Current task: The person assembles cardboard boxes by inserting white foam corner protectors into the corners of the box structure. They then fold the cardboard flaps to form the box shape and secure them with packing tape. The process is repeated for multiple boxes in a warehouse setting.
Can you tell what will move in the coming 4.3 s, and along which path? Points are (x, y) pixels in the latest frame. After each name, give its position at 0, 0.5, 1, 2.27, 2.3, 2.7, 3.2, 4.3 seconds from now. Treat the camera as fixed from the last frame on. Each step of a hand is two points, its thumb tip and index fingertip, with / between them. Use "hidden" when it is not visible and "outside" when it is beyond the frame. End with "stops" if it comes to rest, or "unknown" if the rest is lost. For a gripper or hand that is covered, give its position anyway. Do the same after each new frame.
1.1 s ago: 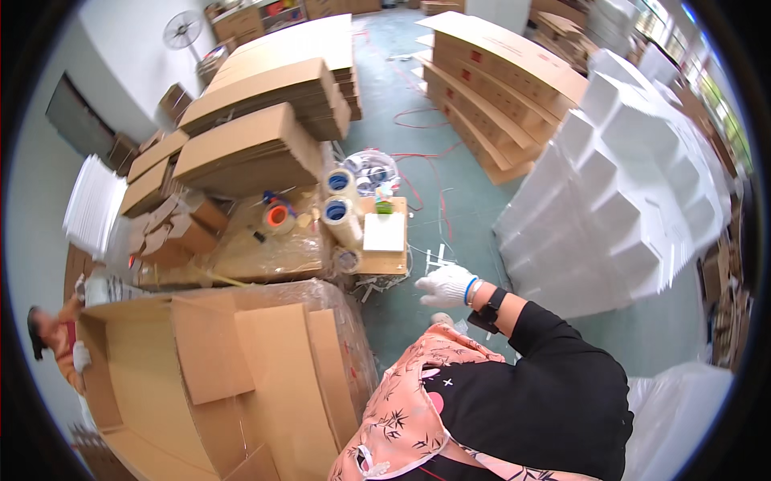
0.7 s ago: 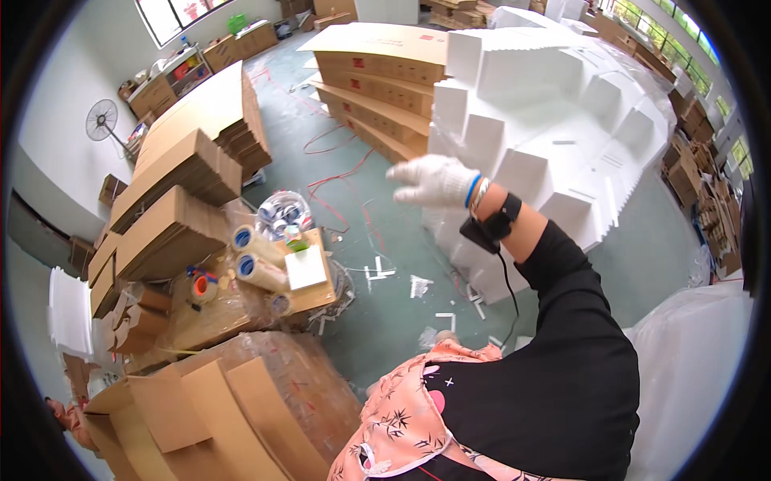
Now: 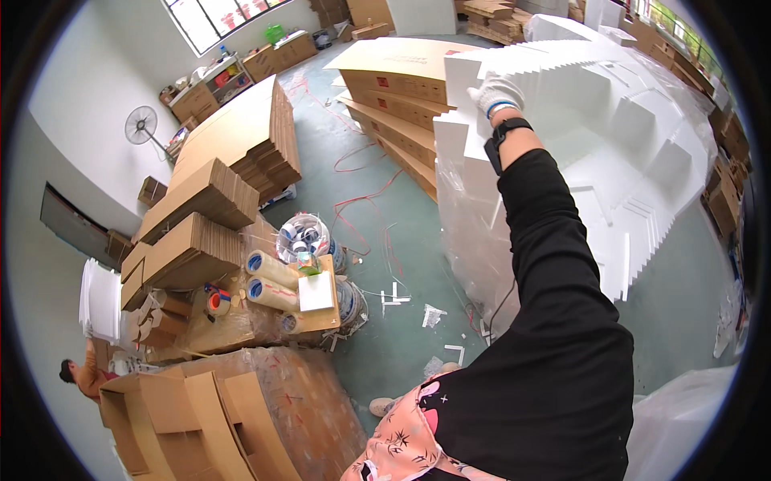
white foam corner protector: (463, 79) (462, 79) (267, 166) (136, 474) (142, 475) outside outside outside
right hand: (473, 86)/(491, 73) (477, 80)/(493, 70) (338, 142)/(339, 136) (120, 458)/(113, 457) (131, 463)/(125, 463) (176, 477)/outside (131, 463)/(131, 476) (148, 477)/outside

